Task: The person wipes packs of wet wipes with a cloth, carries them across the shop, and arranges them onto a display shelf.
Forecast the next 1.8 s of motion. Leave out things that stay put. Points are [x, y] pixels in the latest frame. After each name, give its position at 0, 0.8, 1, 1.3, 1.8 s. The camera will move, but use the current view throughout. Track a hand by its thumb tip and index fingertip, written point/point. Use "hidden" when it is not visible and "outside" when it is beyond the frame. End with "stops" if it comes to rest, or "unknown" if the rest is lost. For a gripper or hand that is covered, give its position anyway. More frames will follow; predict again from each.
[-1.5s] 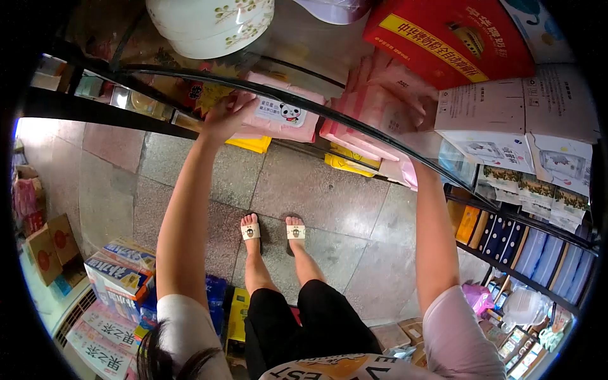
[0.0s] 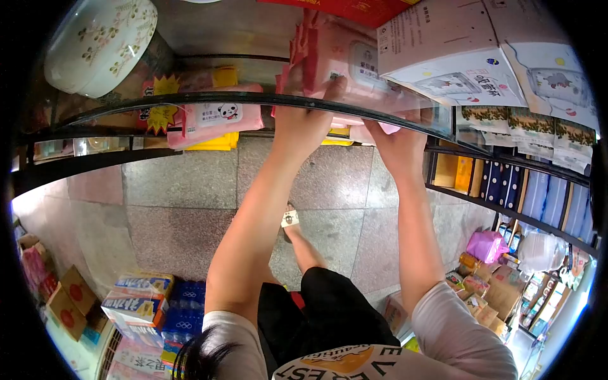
left hand: [344, 81]/[322, 62] [205, 163]/[195, 153] [201, 166]/[195, 159] [205, 172]/[201, 163] [196, 124]/[189, 130]
right hand: [370, 115]/[391, 98] [326, 162]/[335, 135] [311, 162]/[314, 134] [287, 182]/[285, 158] [266, 214]/[262, 198]

